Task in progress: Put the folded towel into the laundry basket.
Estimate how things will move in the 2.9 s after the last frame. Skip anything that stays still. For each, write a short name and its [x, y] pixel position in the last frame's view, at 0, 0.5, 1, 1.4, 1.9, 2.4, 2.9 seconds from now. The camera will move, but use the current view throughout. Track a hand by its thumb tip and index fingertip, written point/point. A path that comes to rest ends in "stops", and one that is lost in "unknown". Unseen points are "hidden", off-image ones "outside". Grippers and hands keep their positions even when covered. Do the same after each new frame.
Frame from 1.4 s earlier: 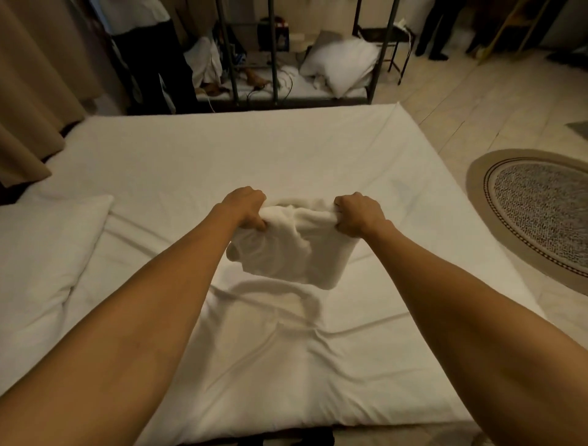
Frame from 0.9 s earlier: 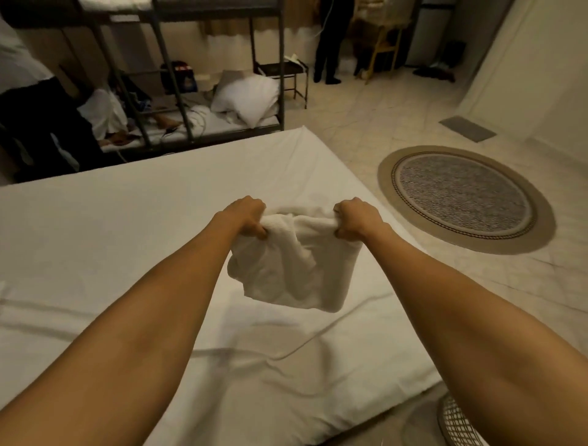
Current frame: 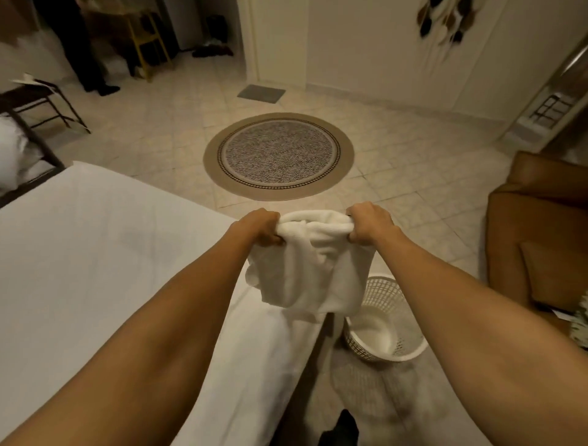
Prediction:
folded white towel: [311, 261] [401, 250] [422, 264] [418, 277] [406, 293] [389, 312] [375, 327]
left hand: [284, 243]/[273, 228] [379, 234]/[367, 221] [408, 249]/[394, 240] [412, 269]/[398, 264] [407, 290]/[400, 282] [388, 308]/[384, 300] [371, 339]/[363, 328]
right hand: [354, 233]/[350, 225] [445, 236]/[442, 227] [455, 261]/[460, 251] [432, 275]/[441, 272] [414, 297]/[419, 298] [394, 321]/[403, 319] [378, 344]/[388, 338]

